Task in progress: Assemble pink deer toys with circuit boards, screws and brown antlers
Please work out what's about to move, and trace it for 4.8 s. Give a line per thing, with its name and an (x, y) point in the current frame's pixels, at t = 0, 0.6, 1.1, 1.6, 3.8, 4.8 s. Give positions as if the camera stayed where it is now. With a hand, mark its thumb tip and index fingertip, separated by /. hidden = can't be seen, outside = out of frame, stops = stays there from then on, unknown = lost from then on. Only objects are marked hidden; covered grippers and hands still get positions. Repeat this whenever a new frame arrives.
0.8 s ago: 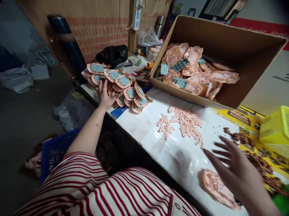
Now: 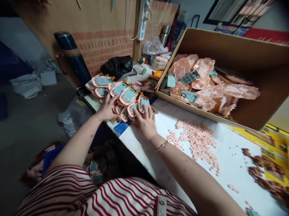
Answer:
bunch of assembled pink deer toys: (131, 103) (132, 102) (132, 103) (132, 102) (132, 103) (138, 108)
stack of assembled pink deer toys: (101, 85) (101, 85) (99, 90) (107, 92) (104, 88) (111, 92)
left hand: (123, 119)/(118, 95) (124, 117)/(119, 96) (111, 77)/(106, 70) (120, 75)/(112, 60) (106, 80)/(104, 85) (112, 85)/(108, 82)
right hand: (133, 123)/(133, 109) (134, 122)/(136, 107) (134, 122)/(135, 108) (133, 122)/(134, 108) (136, 121)/(135, 109) (143, 125)/(141, 115)

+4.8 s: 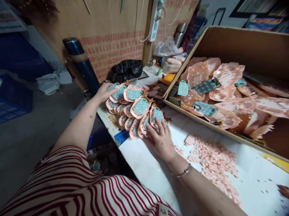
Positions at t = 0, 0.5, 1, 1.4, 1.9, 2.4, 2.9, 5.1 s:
stack of assembled pink deer toys: (116, 96) (112, 96) (116, 98) (120, 98) (121, 98) (124, 95) (123, 91) (116, 87)
left hand: (117, 89)/(114, 85) (112, 86)/(109, 86) (115, 91)/(111, 85) (118, 92)/(113, 86) (129, 99)/(124, 90) (130, 96)/(128, 88) (130, 93)/(127, 85) unknown
right hand: (146, 136)/(145, 124) (143, 136)/(145, 122) (143, 138)/(146, 123) (147, 138)/(148, 124) (147, 136)/(148, 123) (151, 130)/(149, 118) (149, 125)/(146, 114) outside

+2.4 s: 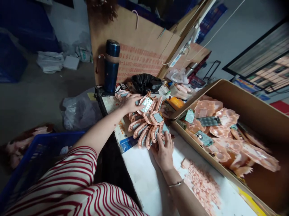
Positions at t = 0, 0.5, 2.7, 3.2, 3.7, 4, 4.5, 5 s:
stack of assembled pink deer toys: (138, 103) (137, 99) (133, 94) stops
right hand: (154, 144)/(156, 132) (152, 139)/(153, 127) outside outside outside outside outside outside

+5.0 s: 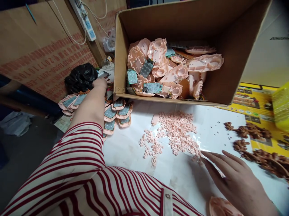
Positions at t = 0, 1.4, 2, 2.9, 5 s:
bunch of assembled pink deer toys: (116, 115) (105, 115) (106, 118) (97, 118) (98, 121)
large cardboard box of pink shells: (182, 55) (182, 55) (178, 59) (176, 62) (164, 65)
left hand: (109, 85)/(104, 82) (120, 129)/(117, 115) (132, 123)/(134, 110) (121, 125)/(126, 119) (77, 119)/(70, 116)
right hand: (207, 162)/(199, 154) (128, 123)/(120, 114) (173, 102)/(175, 98) (171, 103)/(173, 101) (116, 123)/(122, 120)

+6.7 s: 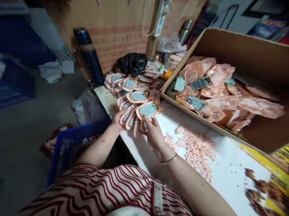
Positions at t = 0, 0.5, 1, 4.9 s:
bunch of assembled pink deer toys: (138, 110) (122, 121) (127, 126) (139, 123)
small cardboard box of assembled toys: (88, 146) (88, 146) (88, 146) (86, 159)
left hand: (129, 109)/(133, 106) (115, 122)/(120, 114) (118, 122)/(124, 116) (86, 170)/(83, 165)
right hand: (143, 113)/(144, 114) (125, 131)/(131, 128) (131, 134)/(137, 131) (131, 163)/(130, 158)

